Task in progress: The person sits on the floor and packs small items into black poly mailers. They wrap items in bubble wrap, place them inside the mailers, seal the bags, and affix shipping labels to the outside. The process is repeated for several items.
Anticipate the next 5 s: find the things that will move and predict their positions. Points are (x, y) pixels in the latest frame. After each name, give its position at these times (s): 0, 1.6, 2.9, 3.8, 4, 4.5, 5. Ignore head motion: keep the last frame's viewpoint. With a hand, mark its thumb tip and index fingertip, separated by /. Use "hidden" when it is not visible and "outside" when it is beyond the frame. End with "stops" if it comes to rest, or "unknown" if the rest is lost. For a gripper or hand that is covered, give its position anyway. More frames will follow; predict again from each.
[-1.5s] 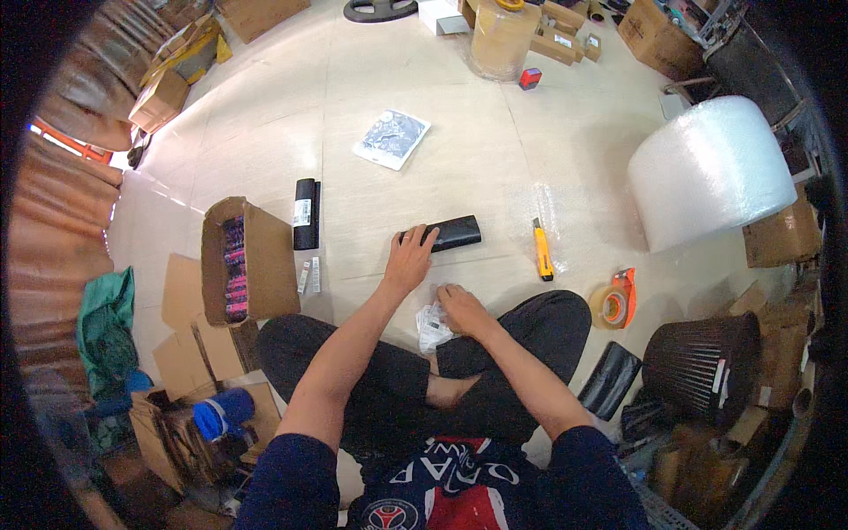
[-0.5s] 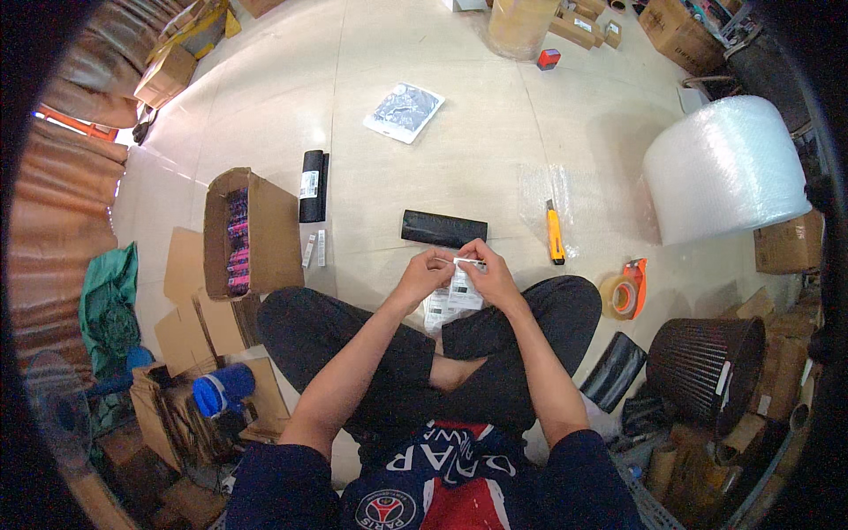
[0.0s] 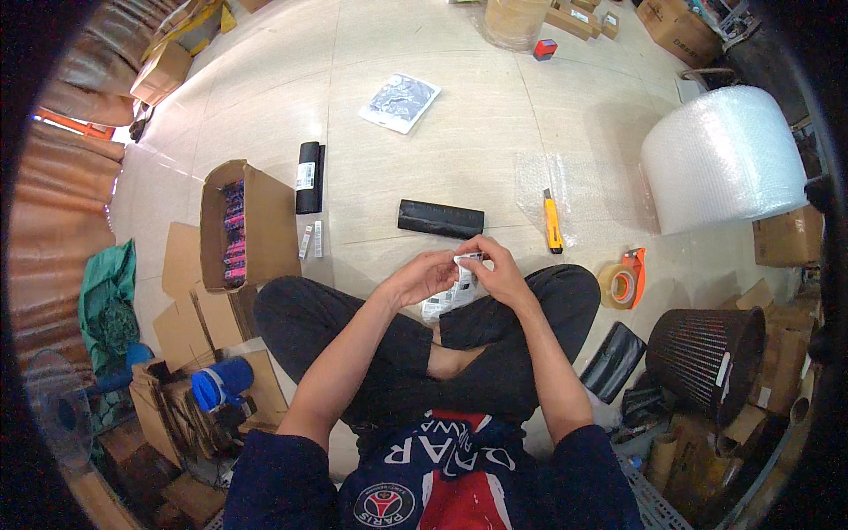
black poly mailer: (441, 219) (441, 221) (546, 147) hidden hidden hidden hidden
white shipping label: (462, 278) (433, 228) (546, 138) hidden hidden hidden hidden
label backing paper: hidden hidden (444, 238) (762, 328) hidden hidden hidden
small slim white box: (318, 238) (318, 238) (318, 238) (318, 238) (332, 231) (367, 213) (404, 196)
left hand: (452, 251)/(461, 258) (436, 243)/(437, 252) (438, 245)/(441, 235) (432, 255)/(430, 246) (336, 222)/(331, 222) (363, 245)/(362, 239) (402, 213)/(403, 198)
right hand: (462, 261)/(460, 252) (435, 241)/(434, 211) (546, 147)/(546, 145) (743, 342)/(755, 337) (741, 376)/(747, 380) (539, 222)/(546, 203) (447, 235)/(451, 209)

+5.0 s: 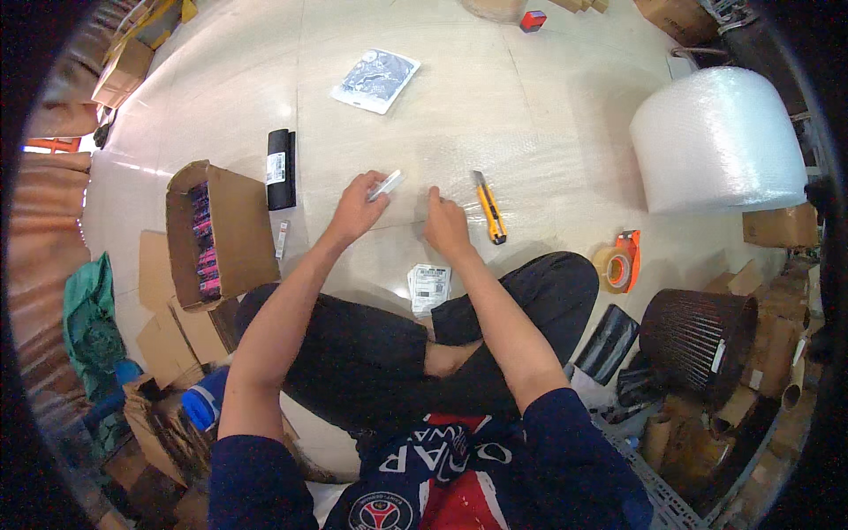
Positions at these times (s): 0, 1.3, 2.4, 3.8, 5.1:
small slim white box: (386, 184) (424, 228) (441, 219) hidden (487, 281)
yellow utility knife: (489, 208) (454, 219) (500, 208) stops
orange tape dispenser: (617, 264) (617, 264) (617, 264) (617, 264) (629, 301)
piece of bubble wrap: hidden hidden (430, 177) (461, 151) (523, 295)
left hand: (384, 201)/(383, 184) (419, 195)/(431, 149) (426, 222)/(421, 218) (429, 169)/(422, 138) (453, 271)/(467, 239)
right hand: (432, 221)/(435, 192) (457, 236)/(453, 208) (464, 217)/(463, 205) (453, 177)/(457, 170) (631, 316)/(646, 276)

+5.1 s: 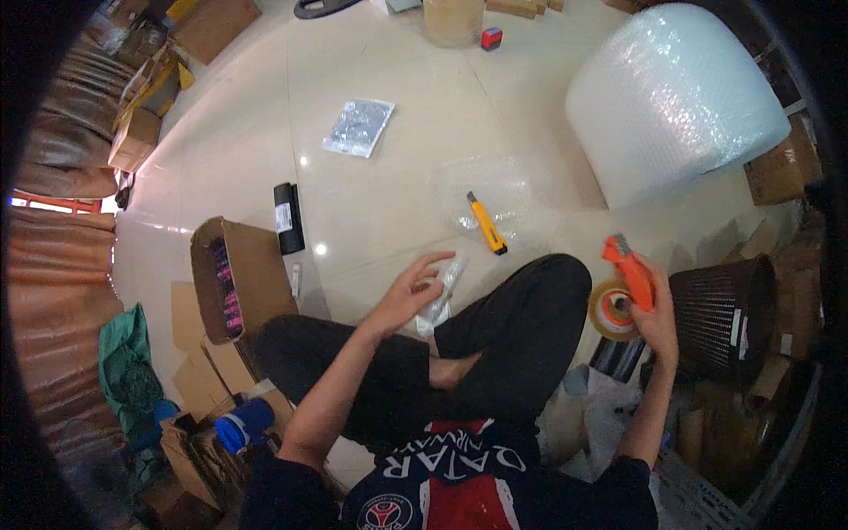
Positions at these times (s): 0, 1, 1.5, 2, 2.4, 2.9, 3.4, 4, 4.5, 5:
small slim white box: (444, 285) (409, 310) (355, 226) (327, 245) stops
small slim white box: (295, 280) (295, 280) (295, 280) (348, 268) (391, 258) (374, 217) (423, 241) (422, 253) (433, 262) (426, 249)
yellow utility knife: (486, 224) (486, 224) (486, 224) (486, 224) (486, 224) (486, 224) (464, 209) (427, 176) (486, 205) (490, 221)
orange tape dispenser: (623, 289) (467, 317) (632, 282) (624, 276) stops
piece of bubble wrap: (444, 285) (409, 310) (355, 226) (327, 245) stops
left hand: (441, 287)/(450, 257) (417, 297)/(424, 268) (365, 232)/(349, 217) (327, 288)/(315, 284) (389, 273)/(379, 261) (378, 229)/(371, 216) (415, 251)/(418, 236) (423, 221)/(417, 181) (423, 261)/(422, 229) (417, 257)/(417, 245)
right hand: (629, 304)/(635, 260) (501, 348)/(464, 308) (640, 279)/(646, 265) (635, 275)/(650, 266) (470, 226)/(466, 204) (413, 252)/(414, 226) (459, 222)/(467, 217) (426, 197)/(427, 174) (485, 240)/(483, 205) (432, 249)/(428, 238)

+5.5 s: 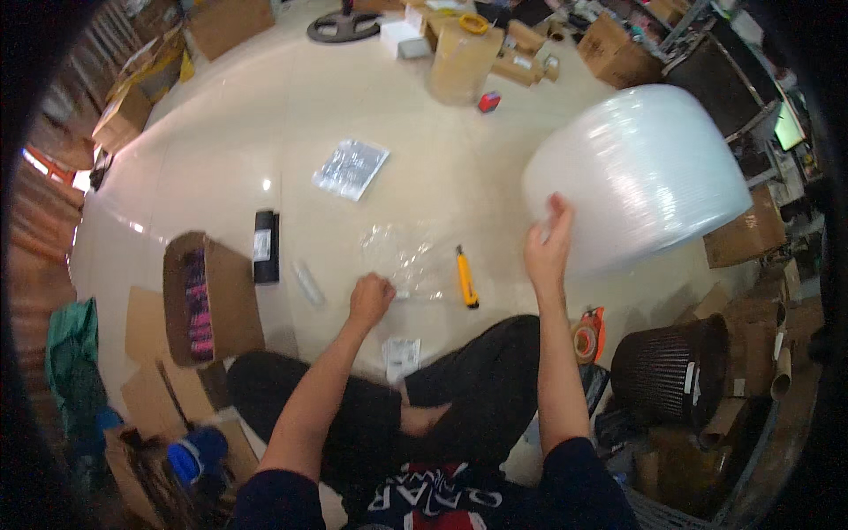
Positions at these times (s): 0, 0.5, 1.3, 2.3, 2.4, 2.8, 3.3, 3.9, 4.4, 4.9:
small slim white box: (401, 296) (404, 293) (379, 279) (389, 271) (390, 294) (382, 349) (405, 356) (406, 355) (394, 348) (388, 363)
yellow utility knife: (466, 277) (466, 277) (466, 277) (466, 277) (466, 277) (470, 262) (485, 284) stops
orange tape dispenser: (588, 337) (588, 337) (588, 337) (588, 337) (588, 337) (588, 337) (577, 333) (579, 313) (442, 365) (437, 378)
large bubble wrap roll: (636, 175) (698, 215) stops
piece of bubble wrap: (395, 261) (395, 262) (383, 257) (393, 270) (395, 294) (386, 350) (410, 358) (409, 356) (393, 350) (387, 365)
left hand: (392, 293)/(388, 290) (393, 291)/(391, 287) (376, 290)/(376, 278) (392, 285)/(393, 254) (399, 312)/(399, 278) (387, 355)/(382, 341) (411, 366)/(420, 350) (407, 363)/(411, 327) (400, 375)/(408, 321) (390, 349)/(398, 327)
right hand: (533, 228)/(540, 204) (427, 293)/(430, 283) (393, 293)/(393, 283) (406, 261)/(410, 251) (404, 258)/(408, 249) (449, 277)/(448, 266) (573, 338)/(592, 338) (579, 327)/(588, 283) (473, 385)/(440, 350) (461, 401)/(430, 363)

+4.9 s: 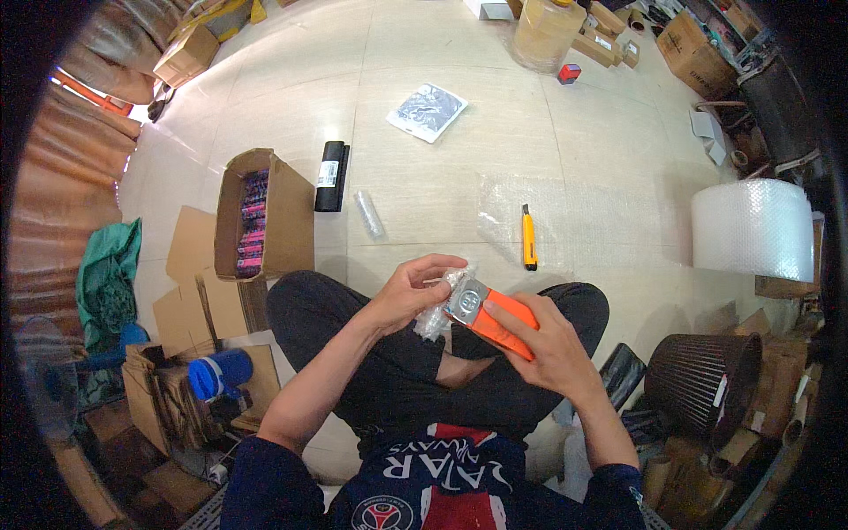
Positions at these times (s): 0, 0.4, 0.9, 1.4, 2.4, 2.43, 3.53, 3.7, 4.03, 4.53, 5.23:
small slim white box: (441, 302) (481, 310) (457, 321) (458, 304) (484, 240) (477, 238) (490, 257) (487, 252) (513, 212) hidden hidden
orange tape dispenser: (494, 318) (537, 334) (648, 310) stops
piece of bubble wrap: (441, 302) (481, 310) (457, 321) (458, 304) (484, 240) (477, 238) (490, 257) (487, 252) (513, 212) hidden hidden
black poly mailer: hidden hidden hidden (608, 383) (613, 387) (614, 387) (452, 246) (449, 244) (460, 249) (517, 244) (484, 224)
left hand: (448, 285)/(459, 265) (478, 313)/(490, 285) (471, 322)/(473, 309) (473, 308)/(472, 304) (494, 256)/(486, 237) (484, 254)/(476, 235) (435, 233)/(440, 217) (435, 235)/(436, 221) (445, 243)/(444, 236) (541, 322)/(575, 302) (451, 249)/(444, 230)
right hand: (509, 351)/(489, 302) (541, 346)/(536, 303) (658, 308)/(657, 307) (635, 379)/(646, 375) (632, 399)/(638, 397) (635, 399)/(641, 396) (489, 246)/(487, 247) (489, 245)/(491, 240) (513, 215)/(521, 200) (494, 251)/(490, 236) (535, 209)/(528, 202)

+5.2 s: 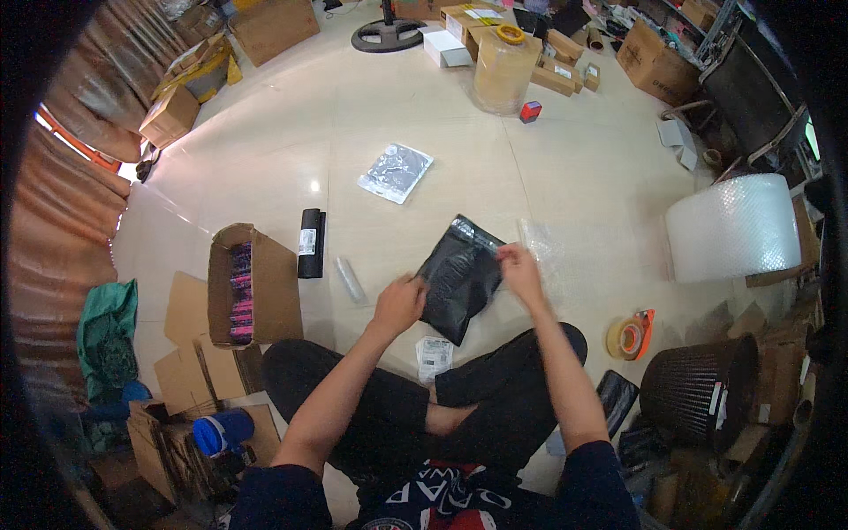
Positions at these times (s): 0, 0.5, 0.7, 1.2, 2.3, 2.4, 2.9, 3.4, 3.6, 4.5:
black poly mailer: (458, 277) (440, 285) (440, 284) (445, 287) (440, 278) (440, 277) (439, 265) (440, 255) (441, 254) (446, 252)
left hand: (429, 304)/(421, 287) (421, 274)/(409, 253) (413, 254)/(405, 244) (415, 263)/(407, 246) (421, 337)/(431, 313) (420, 334)/(426, 311) (416, 303)/(421, 280) (414, 269)/(408, 255) (415, 263)/(408, 249) (424, 246)/(420, 234)
right hand: (506, 256)/(499, 250) (451, 301)/(451, 273) (451, 297)/(451, 269) (575, 238)/(570, 232) (460, 330)/(450, 311) (461, 328)/(455, 314) (460, 305)/(457, 286) (471, 269)/(473, 257) (465, 275)/(466, 256) (474, 256)/(472, 244)

